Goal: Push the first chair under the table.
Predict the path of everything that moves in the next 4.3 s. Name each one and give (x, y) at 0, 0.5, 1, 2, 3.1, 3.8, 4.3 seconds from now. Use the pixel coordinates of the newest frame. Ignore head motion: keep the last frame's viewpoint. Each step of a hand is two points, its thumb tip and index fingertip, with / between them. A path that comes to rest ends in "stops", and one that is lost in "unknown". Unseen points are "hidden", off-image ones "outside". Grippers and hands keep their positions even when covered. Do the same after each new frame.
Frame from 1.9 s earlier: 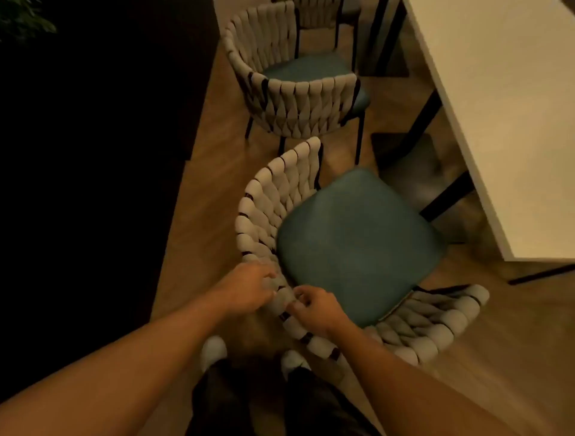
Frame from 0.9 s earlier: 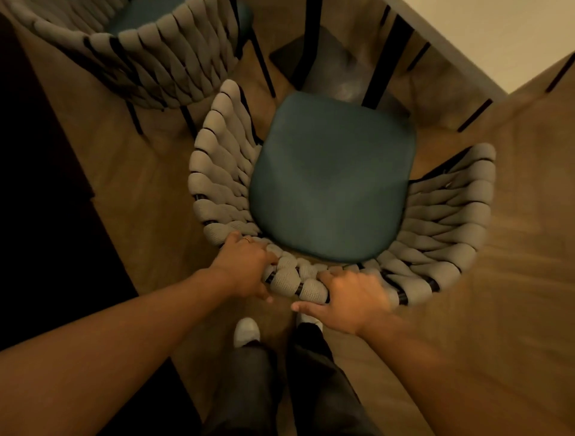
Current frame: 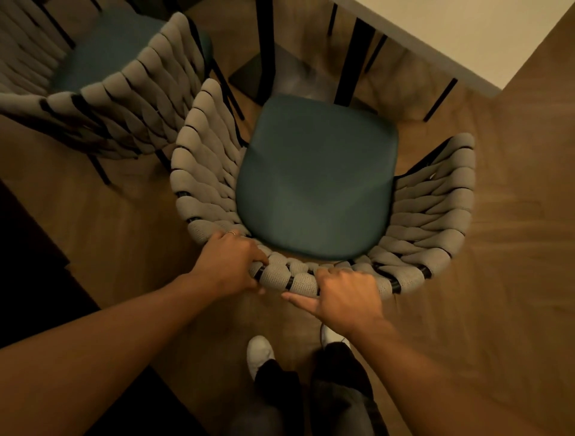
woven-back chair with teal seat: (316, 191) (316, 151) (314, 141) (301, 138) (308, 146) (313, 137) (309, 138)
left hand: (268, 287)/(272, 255) (267, 217)/(265, 192) (253, 197)/(249, 179) (220, 174)/(234, 159) (205, 123)/(175, 81) (215, 100)/(188, 52) (231, 154)/(241, 148)
right hand: (283, 295)/(323, 292) (278, 230)/(314, 232) (275, 216)/(310, 219) (251, 191)/(290, 204) (208, 172)/(243, 184) (203, 143)/(238, 156) (236, 173)/(277, 184)

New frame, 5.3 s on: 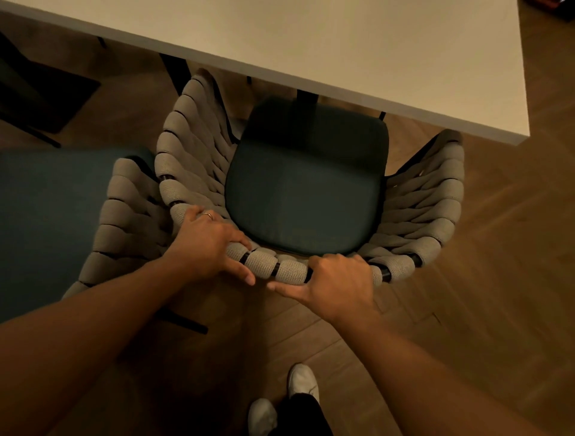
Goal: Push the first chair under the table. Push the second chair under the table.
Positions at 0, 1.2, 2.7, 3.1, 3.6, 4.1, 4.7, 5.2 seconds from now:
woven-back chair with teal seat: (63, 229) (63, 229) (73, 237) (61, 215) (46, 191) (39, 186) stops
left hand: (259, 281)/(253, 243) (154, 283)/(154, 264) outside outside outside outside outside outside
right hand: (270, 287)/(323, 287) (189, 289)/(189, 267) outside/(15, 336) outside outside outside outside/(20, 152) outside/(19, 149)

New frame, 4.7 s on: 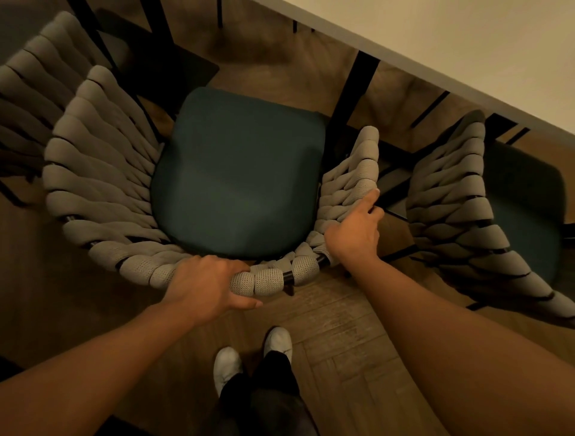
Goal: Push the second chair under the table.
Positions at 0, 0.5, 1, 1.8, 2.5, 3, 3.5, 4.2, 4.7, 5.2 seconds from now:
woven-back chair with teal seat: (232, 186) (236, 187) (271, 184) (270, 185) (227, 153) (247, 136) (250, 121) (251, 110) (253, 106) (252, 98)
left hand: (267, 299)/(253, 264) (271, 301)/(258, 264) (298, 298)/(282, 262) (244, 299)/(234, 257) (195, 253)/(203, 219) (220, 239)/(226, 209) (208, 203)/(214, 181) (210, 191)/(216, 174) (202, 193)/(213, 169) (194, 179)/(206, 160)
right hand: (334, 226)/(380, 188) (342, 225)/(383, 187) (375, 228)/(417, 191) (257, 295)/(286, 252) (225, 271)/(270, 252) (248, 252)/(287, 234) (238, 230)/(279, 222) (242, 220)/(280, 215) (238, 208)/(278, 209) (230, 206)/(271, 209)

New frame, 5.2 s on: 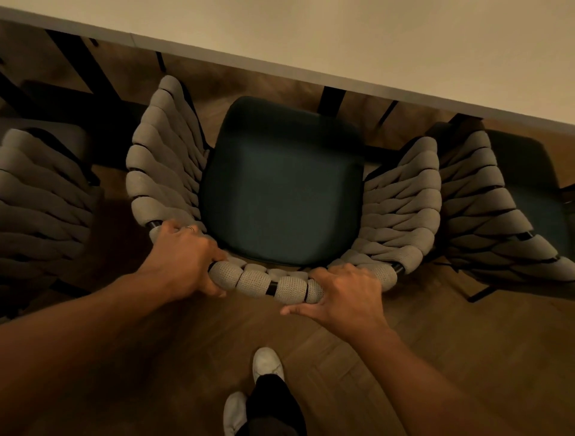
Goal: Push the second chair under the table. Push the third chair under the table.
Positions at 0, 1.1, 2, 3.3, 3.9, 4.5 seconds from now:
woven-back chair with teal seat: (281, 193) (288, 186) (281, 181) stops
woven-back chair with gray seat: (40, 211) (40, 211) (40, 211) outside outside outside
left hand: (232, 289)/(233, 258) (250, 281)/(244, 244) (65, 213)/(73, 204) outside outside outside
right hand: (282, 308)/(316, 287) (269, 280)/(301, 258) (129, 234)/(129, 227) outside outside outside

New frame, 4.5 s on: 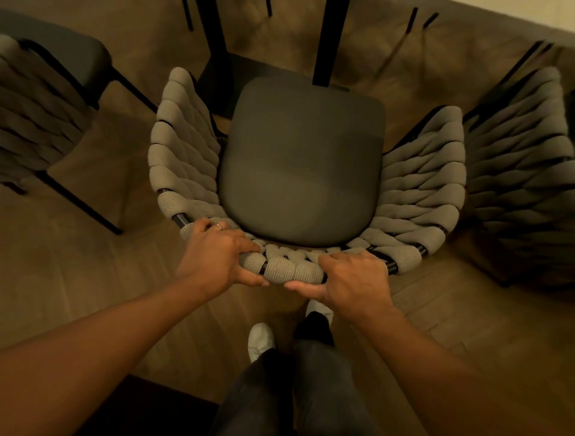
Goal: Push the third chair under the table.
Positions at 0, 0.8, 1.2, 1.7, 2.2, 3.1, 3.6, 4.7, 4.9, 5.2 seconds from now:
woven-back chair with gray seat: (303, 175) (323, 149) (321, 152) (322, 158) (324, 151) (321, 148) (318, 148) (323, 123) (326, 122) (338, 122)
left hand: (270, 281)/(260, 251) (291, 185)/(271, 182) (219, 142)/(192, 95) (210, 139)/(185, 118) (212, 119)/(190, 96) (261, 160)/(255, 150) (282, 200)/(271, 185) (295, 137)/(283, 136) (276, 129)/(278, 120) (182, 99)/(190, 92)
right hand: (288, 281)/(331, 278) (308, 234)/(343, 232) (239, 214)/(264, 198) (231, 209)/(269, 209) (227, 187)/(266, 195) (269, 205)/(302, 201) (301, 213)/(333, 211) (312, 151)/(335, 154) (300, 142)/(315, 145) (215, 92)/(217, 96)

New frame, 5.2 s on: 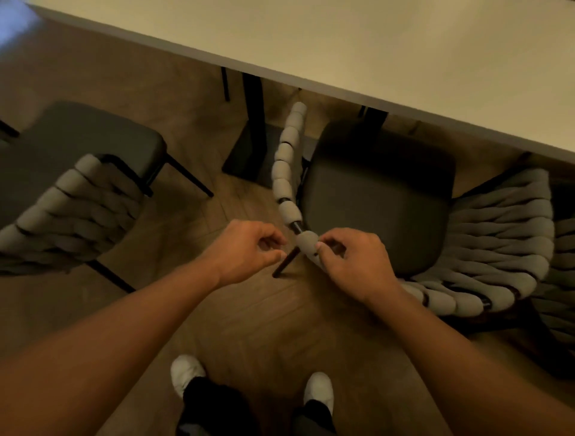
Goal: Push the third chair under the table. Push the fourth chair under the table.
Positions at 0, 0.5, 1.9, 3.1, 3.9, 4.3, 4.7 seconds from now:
woven-back chair with gray seat: (67, 184) (67, 184) (116, 193) (150, 180) (159, 173) stops
left hand: (285, 255)/(288, 242) (24, 234)/(35, 223) outside outside outside outside/(8, 216) outside/(5, 215)
right hand: (316, 246)/(313, 244) (91, 242)/(96, 245) outside outside (49, 200)/(84, 186) (84, 187)/(134, 177) (106, 193)/(133, 193)

